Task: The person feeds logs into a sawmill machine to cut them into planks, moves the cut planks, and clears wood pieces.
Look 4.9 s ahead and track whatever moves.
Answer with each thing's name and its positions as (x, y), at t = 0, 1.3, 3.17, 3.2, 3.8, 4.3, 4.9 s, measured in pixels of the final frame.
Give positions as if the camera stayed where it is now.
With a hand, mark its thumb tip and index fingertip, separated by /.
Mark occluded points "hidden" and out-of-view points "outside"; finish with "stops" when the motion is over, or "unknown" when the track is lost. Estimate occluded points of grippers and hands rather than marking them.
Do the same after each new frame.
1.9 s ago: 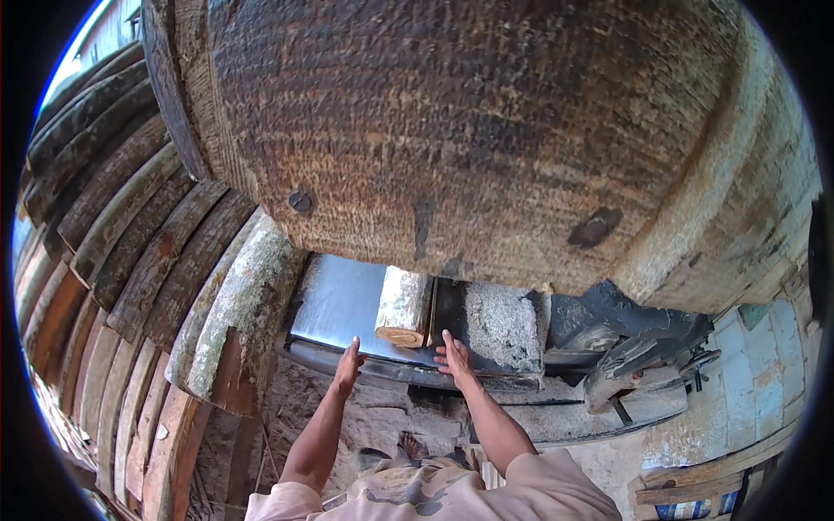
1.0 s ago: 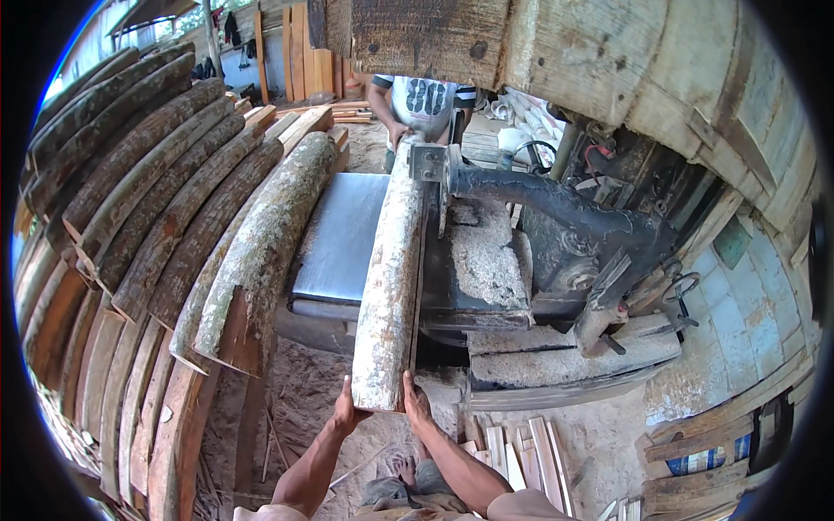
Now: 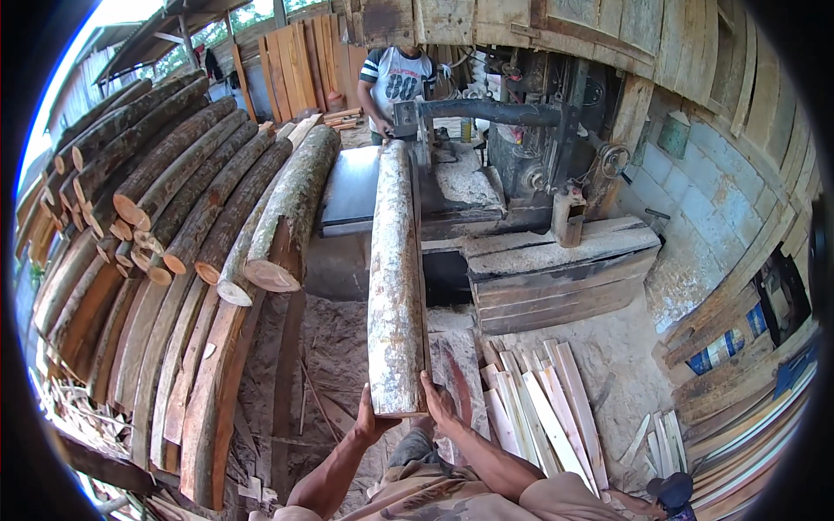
lichen-covered log sawn into a beam: (395, 271) (390, 154) (390, 154) (390, 154) (391, 158) (391, 171) (396, 228)
left hand: (365, 387)/(393, 388) (467, 302)/(474, 309) (376, 227)/(377, 236) (376, 216)/(378, 226) (376, 226)/(390, 237) (374, 269)/(389, 280) (372, 334)/(391, 340)
right hand: (428, 375)/(428, 399) outside (422, 220)/(422, 224) (423, 212)/(423, 216) (414, 214)/(418, 230) (419, 255)/(424, 266) (426, 331)/(428, 332)

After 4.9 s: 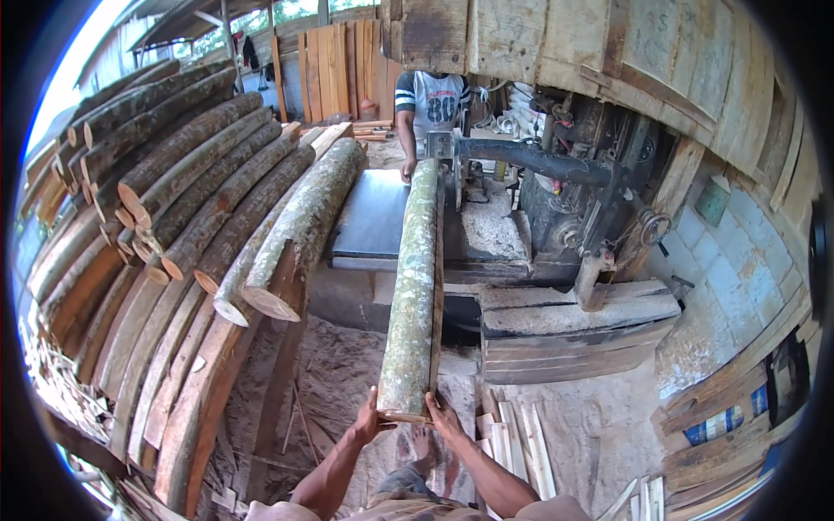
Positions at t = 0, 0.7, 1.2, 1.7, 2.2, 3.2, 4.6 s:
lichen-covered log sawn into a beam: (413, 287) (416, 378) (417, 298) (415, 220) (415, 220) (415, 220) (444, 218)
wide red-streaked slab: hidden (459, 369) (495, 366) (477, 330) (439, 355) (344, 224) (344, 224)
left hand: (373, 389)/(392, 395) (375, 491)/(409, 499) (390, 411)/(412, 423) (413, 308)/(430, 322) (424, 336)/(428, 339) (343, 436)/(345, 442) (418, 266)/(435, 284)
right hand: (429, 397)/(431, 393) (471, 506)/(460, 499) outside outside outside/(531, 511) (442, 387)/(443, 395) (465, 257)/(466, 269)

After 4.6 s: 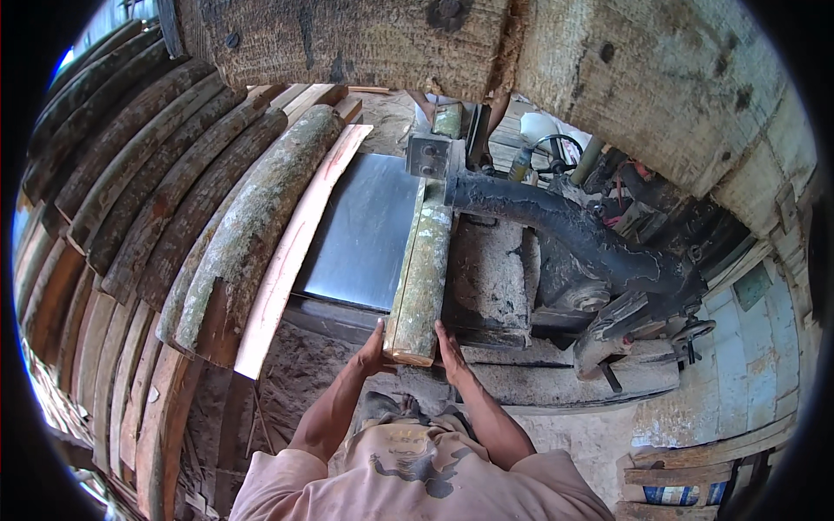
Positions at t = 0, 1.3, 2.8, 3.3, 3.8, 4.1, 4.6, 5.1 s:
lichen-covered log sawn into a beam: (424, 260) (400, 455) (398, 146) stops
narrow bark-covered slab: hidden hidden (263, 398) (138, 499) (258, 330) (281, 261) (286, 256) (286, 256)
left hand: (381, 320)/(403, 337) (355, 504)/(377, 503) (258, 509)/(279, 512) unknown
right hand: (444, 325)/(446, 325) outside/(408, 511) (256, 429)/(249, 417) (133, 488)/(116, 476) (279, 306)/(256, 303) (308, 326)/(292, 307) (417, 484)/(420, 485) (424, 444)/(426, 442)

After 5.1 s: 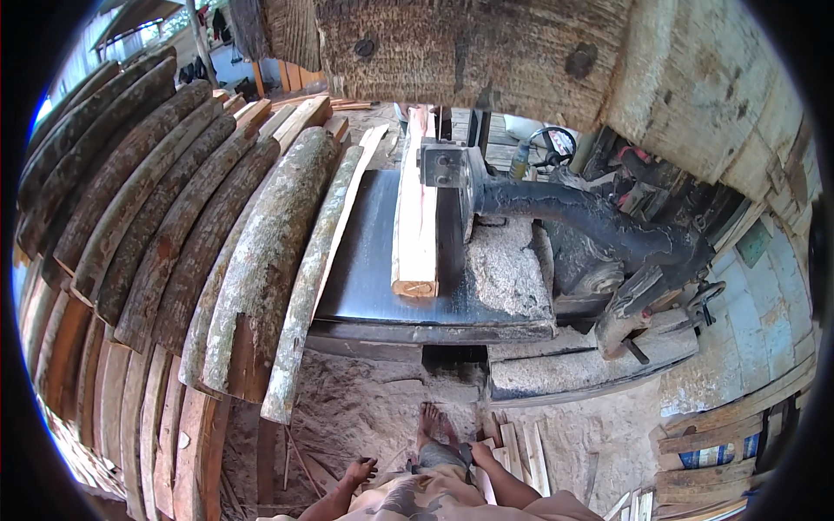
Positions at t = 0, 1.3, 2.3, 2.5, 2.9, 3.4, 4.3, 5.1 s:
lichen-covered log sawn into a beam: (417, 208) (408, 299) (402, 389) (396, 422) (405, 442) (373, 308) hidden (445, 203)
thin tan plank: hidden hidden hidden (425, 427) (469, 445) (458, 424) (481, 466) hidden
left hand: (376, 459)/(373, 462) (377, 433)/(392, 428) outside outside outside (335, 401)/(350, 394) outside outside
right hand: (463, 447)/(465, 445) (429, 436)/(432, 423) outside/(426, 514) outside outside (439, 401)/(460, 381) (466, 471)/(474, 470) outside

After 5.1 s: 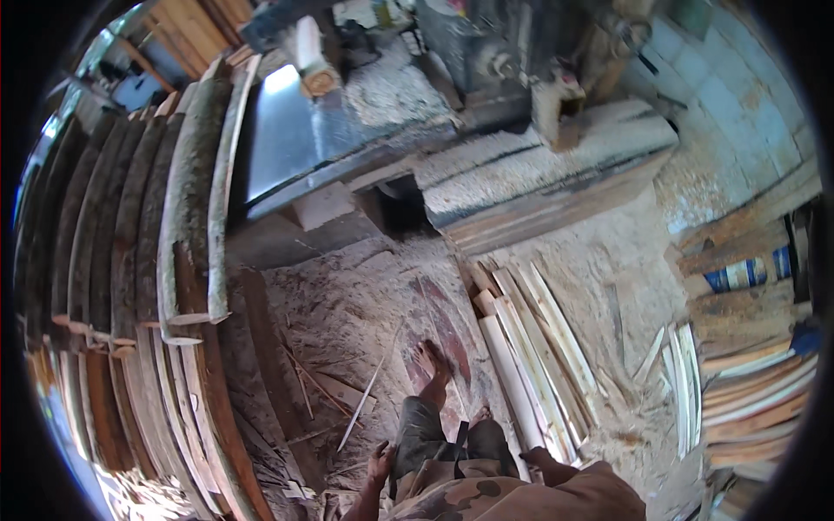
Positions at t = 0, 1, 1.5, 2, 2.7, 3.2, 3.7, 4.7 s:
lichen-covered log sawn into a beam: (313, 59) (326, 114) (333, 155) (347, 219) (419, 329) (403, 311) (614, 372) (597, 303)
bark-edged board: hidden (294, 129) (292, 171) (297, 256) (315, 320) (282, 127) stops
left hand: (393, 448)/(387, 445) (311, 206)/(320, 213) (334, 286)/(338, 280) (359, 383)/(365, 367) (383, 422)/(389, 404) (352, 248)/(368, 245) (565, 341)/(559, 348) (339, 372)/(344, 372)
right hand: (518, 457)/(527, 463) (360, 184)/(373, 187) (384, 274)/(392, 261) (422, 380)/(421, 357) (510, 450)/(490, 450) (503, 470)/(489, 473) (648, 501)/(635, 494) (470, 347)/(472, 351)

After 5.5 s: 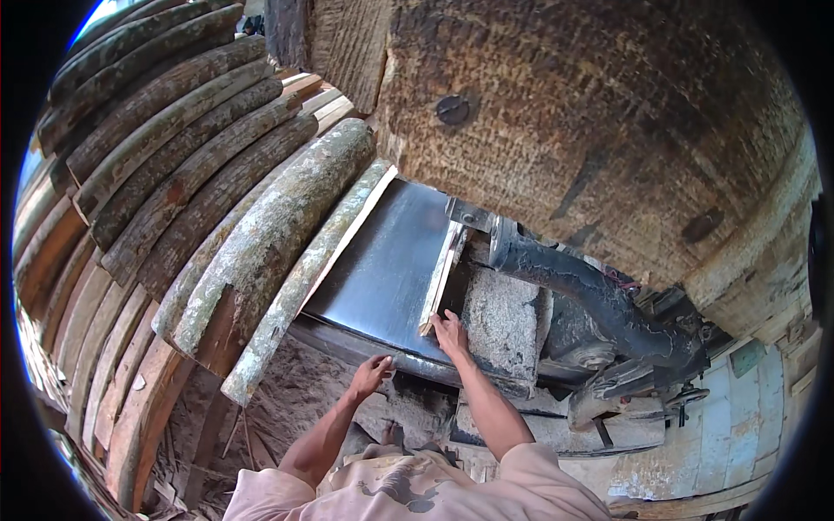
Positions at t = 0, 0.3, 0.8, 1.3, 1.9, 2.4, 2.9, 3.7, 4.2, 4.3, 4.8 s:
bark-edged board: (443, 271) (438, 285) (412, 356) (383, 480) outside outside outside stops
thin wood strip: hidden hidden hidden hidden (384, 511) outside outside hidden hidden hidden hidden
left hand: (388, 360)/(389, 359) (412, 345)/(404, 339) (390, 433)/(384, 414) (362, 512)/(362, 491) outside outside unknown
right hand: (431, 320)/(445, 316) (406, 359)/(421, 366) (378, 452)/(392, 441) outside/(366, 516) outside unknown

